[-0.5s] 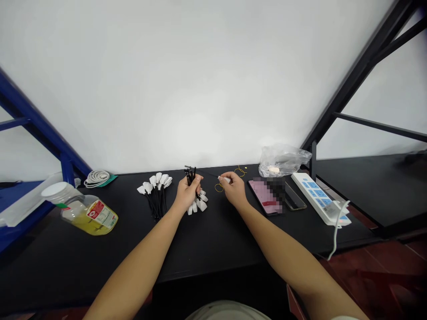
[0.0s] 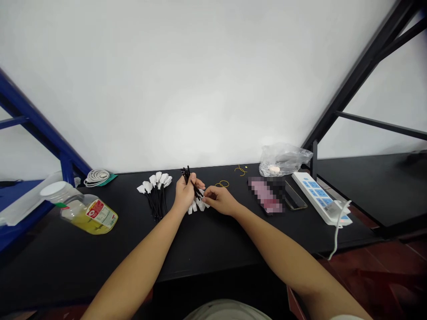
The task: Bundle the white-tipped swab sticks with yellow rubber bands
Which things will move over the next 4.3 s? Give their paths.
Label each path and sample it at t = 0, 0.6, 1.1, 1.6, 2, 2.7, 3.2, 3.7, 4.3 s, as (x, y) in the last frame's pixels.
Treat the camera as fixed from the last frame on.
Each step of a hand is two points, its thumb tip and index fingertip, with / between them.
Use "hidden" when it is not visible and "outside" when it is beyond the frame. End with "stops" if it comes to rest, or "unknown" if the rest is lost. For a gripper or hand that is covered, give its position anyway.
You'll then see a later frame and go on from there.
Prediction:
yellow rubber band: (218, 186) (218, 186) (218, 186) (218, 186) (218, 186) (218, 186) (218, 186) (218, 187) (218, 177)
left hand: (194, 172)/(199, 182) (199, 175)/(196, 187) (204, 176)/(198, 189) (206, 183)/(204, 180) (210, 188)/(211, 185) (209, 181)/(210, 182) (207, 180)/(208, 183) (203, 176)/(201, 186) (206, 177)/(210, 178)
right hand: (204, 199)/(206, 199) (200, 206)/(206, 200) (205, 207)/(209, 200) (187, 176)/(177, 176) (182, 166)/(181, 173) (211, 161)/(209, 163) (224, 186)/(221, 183) (224, 187)/(223, 188) (222, 172)/(223, 173)

